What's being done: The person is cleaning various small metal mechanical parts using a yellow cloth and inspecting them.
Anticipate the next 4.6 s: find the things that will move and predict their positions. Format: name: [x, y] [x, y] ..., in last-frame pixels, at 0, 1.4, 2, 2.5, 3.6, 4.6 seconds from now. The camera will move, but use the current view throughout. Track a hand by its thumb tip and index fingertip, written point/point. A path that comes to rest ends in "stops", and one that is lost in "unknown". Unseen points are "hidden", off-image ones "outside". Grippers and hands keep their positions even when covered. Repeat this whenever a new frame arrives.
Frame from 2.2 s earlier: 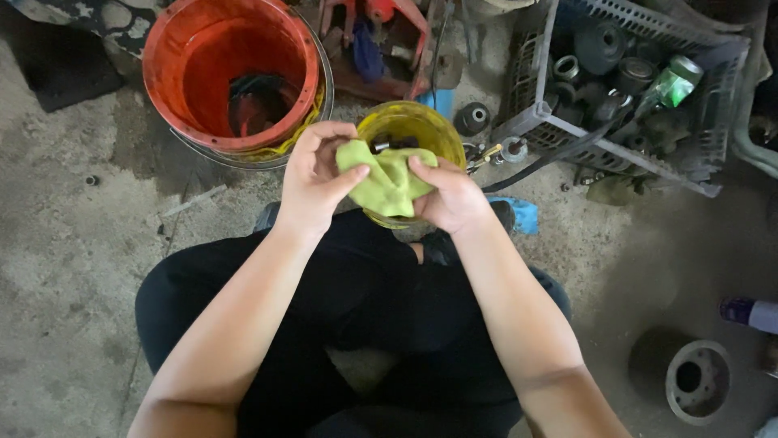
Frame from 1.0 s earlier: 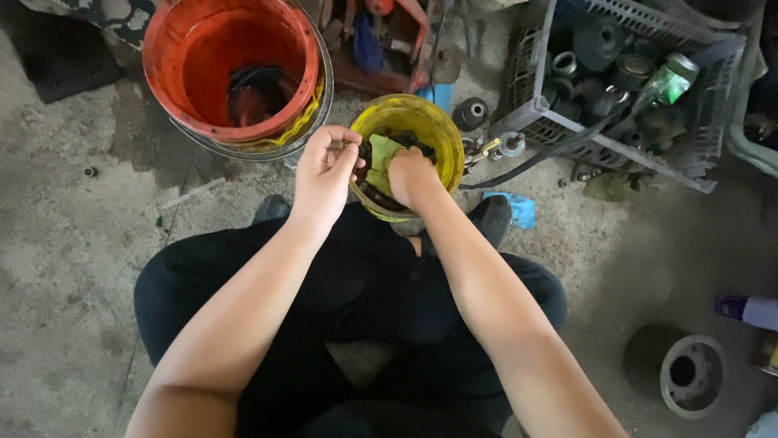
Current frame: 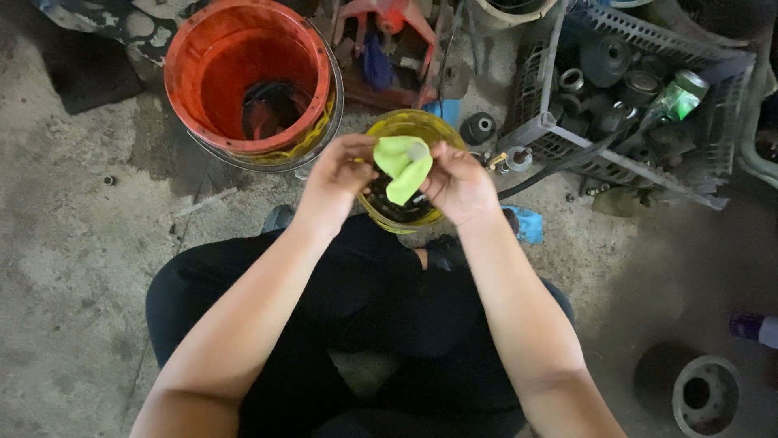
yellow-green cloth: [402, 165] [395, 184] [399, 190] [403, 192] [417, 159] [411, 178]
left hand: [372, 171]/[377, 144] [381, 176]/[359, 130] [382, 176]/[373, 143] [376, 175]/[378, 159] [386, 183]/[385, 170] [392, 194]/[388, 178]
right hand: [442, 148]/[432, 144] [392, 178]/[394, 161] [400, 175]/[385, 164] [400, 175]/[384, 167] [409, 171]/[409, 140] [412, 169]/[409, 159]

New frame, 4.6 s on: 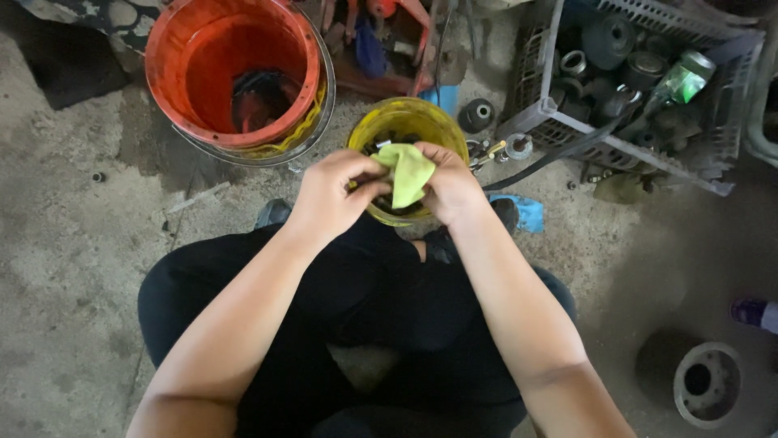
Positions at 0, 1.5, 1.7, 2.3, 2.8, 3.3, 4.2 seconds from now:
long metal bolt: hidden [367, 201] [368, 195] [371, 179] [388, 180] [404, 181] [399, 164]
left hand: [386, 190]/[381, 173] [381, 190]/[385, 181] [382, 186]/[380, 177] [377, 179]/[374, 172] [306, 125]/[370, 135] [375, 176]/[375, 163] [341, 150]/[352, 133]
right hand: [407, 163]/[403, 152] [394, 180]/[391, 167] [397, 174]/[395, 164] [405, 162]/[399, 152] [406, 169]/[401, 150] [415, 163]/[399, 149] [408, 155]/[394, 148]

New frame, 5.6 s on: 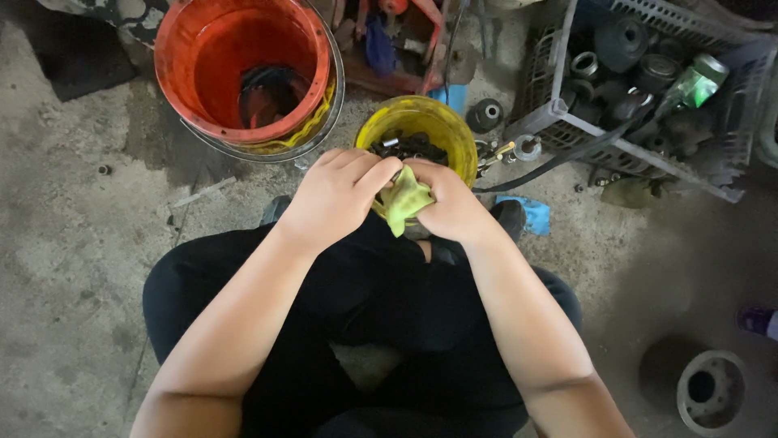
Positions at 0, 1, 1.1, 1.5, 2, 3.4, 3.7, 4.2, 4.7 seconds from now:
yellow-green cloth: [405, 198] [381, 176] [386, 190] [414, 200] [396, 186] [391, 188] [399, 195] [397, 189] [397, 184]
left hand: [377, 184]/[396, 162] [371, 155]/[373, 170] [378, 165]/[374, 178] [397, 183]/[391, 175] [380, 160]/[377, 173] [373, 159]/[372, 163] [366, 154]/[368, 164] [365, 156]/[364, 158] [365, 152]/[360, 155]
right hand: [403, 207]/[389, 185] [393, 188]/[392, 162] [394, 193]/[392, 189] [409, 202]/[394, 199] [404, 194]/[388, 188] [398, 206]/[386, 192] [402, 181]/[391, 196] [404, 202]/[392, 183] [399, 195]/[392, 177]

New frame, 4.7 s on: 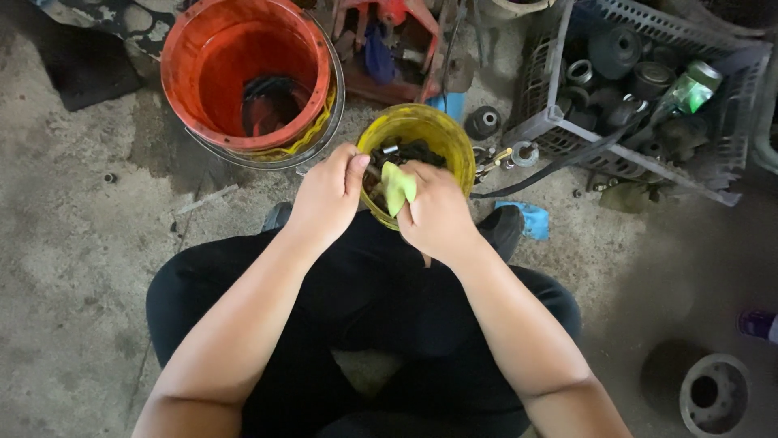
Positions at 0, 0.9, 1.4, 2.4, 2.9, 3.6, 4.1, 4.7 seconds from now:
yellow-green cloth: [396, 187] [388, 189] [401, 207] [402, 188] [414, 167] [420, 171] [400, 188] [396, 203]
long metal bolt: [372, 172] [369, 169] [376, 186] [373, 173] [376, 160] [390, 165] [388, 193] [391, 207]
left hand: [365, 156]/[360, 159] [359, 154]/[357, 157] [365, 164]/[364, 171] [352, 152]/[352, 156] [351, 146]/[355, 159] [364, 154]/[364, 156] [363, 158]/[364, 174] [373, 170]/[378, 190]
right hand: [398, 197]/[391, 180] [398, 210]/[397, 176] [401, 187]/[387, 204] [400, 173]/[387, 186] [409, 180]/[407, 151] [420, 150]/[405, 167] [404, 172]/[383, 178] [392, 198]/[381, 204]

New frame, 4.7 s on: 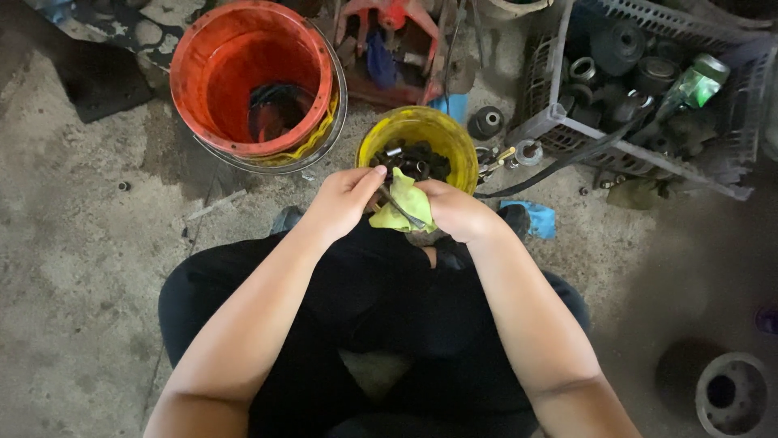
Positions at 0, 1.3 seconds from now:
left hand: [382, 172]/[387, 191] [392, 192]/[381, 190]

